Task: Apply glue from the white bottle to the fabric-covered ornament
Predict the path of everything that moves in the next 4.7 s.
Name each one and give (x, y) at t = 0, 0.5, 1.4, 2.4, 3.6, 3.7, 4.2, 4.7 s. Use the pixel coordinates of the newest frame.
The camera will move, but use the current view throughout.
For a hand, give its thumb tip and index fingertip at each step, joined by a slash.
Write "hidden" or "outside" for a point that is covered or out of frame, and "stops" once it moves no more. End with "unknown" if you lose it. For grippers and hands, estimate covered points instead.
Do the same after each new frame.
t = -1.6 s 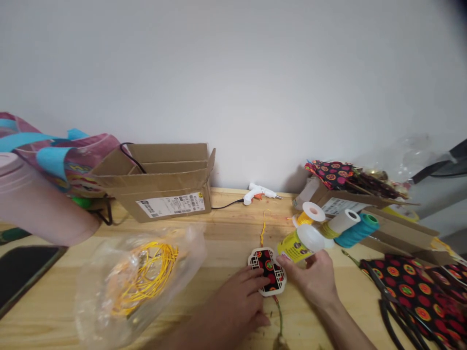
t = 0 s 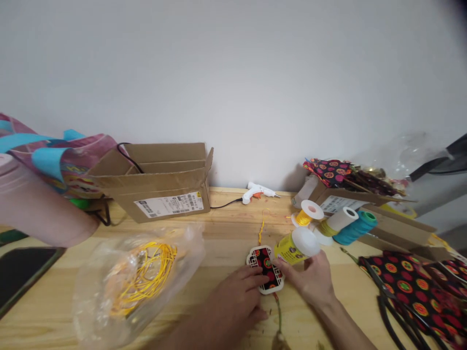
white glue bottle with yellow label: (296, 248) (295, 248) (301, 243) (339, 235) (335, 234) (334, 234) (333, 233) (316, 238)
left hand: (270, 313)/(267, 311) (269, 313)/(267, 311) (270, 313)/(266, 311) (264, 252)/(265, 253) (265, 280)/(272, 261) (265, 279)/(272, 261) (256, 276)/(270, 257) (42, 308)/(64, 311)
right hand: (275, 258)/(280, 253) (275, 259)/(280, 253) (282, 253)/(289, 245) (354, 229)/(334, 225) (345, 228)/(329, 222) (345, 228)/(329, 223) (343, 228)/(328, 222) (320, 233)/(311, 223)

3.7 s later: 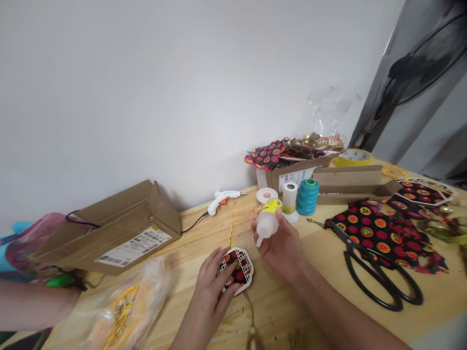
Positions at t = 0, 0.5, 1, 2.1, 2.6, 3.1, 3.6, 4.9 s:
white glue bottle with yellow label: (269, 219) (269, 218) (266, 226) (258, 227) (258, 226) (259, 226) (259, 225) (251, 233)
left hand: (233, 284)/(239, 263) (218, 285)/(226, 262) outside (134, 296)/(135, 302) (131, 296)/(133, 301) (131, 300)/(126, 307) (122, 306)/(129, 310) (131, 307)/(132, 307)
right hand: (274, 211)/(264, 210) (274, 210)/(265, 209) (266, 221)/(261, 213) (260, 222)/(255, 217) (261, 219)/(255, 217) (261, 219)/(256, 218) (262, 217)/(255, 217) (252, 228)/(250, 223)

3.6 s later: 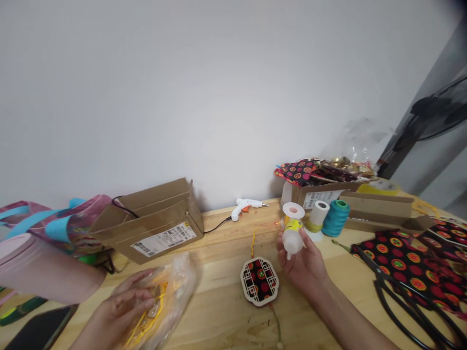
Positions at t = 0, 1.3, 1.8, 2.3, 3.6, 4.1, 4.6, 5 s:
white glue bottle with yellow label: (293, 236) (282, 243) (281, 243) (281, 246) (276, 263) (278, 262) (277, 264) (296, 243)
right hand: (296, 229)/(288, 228) (285, 237)/(281, 233) (280, 240)/(278, 241) (265, 259)/(273, 245) (261, 277)/(271, 269) (264, 276)/(273, 269) (264, 279)/(272, 270) (283, 252)/(287, 244)

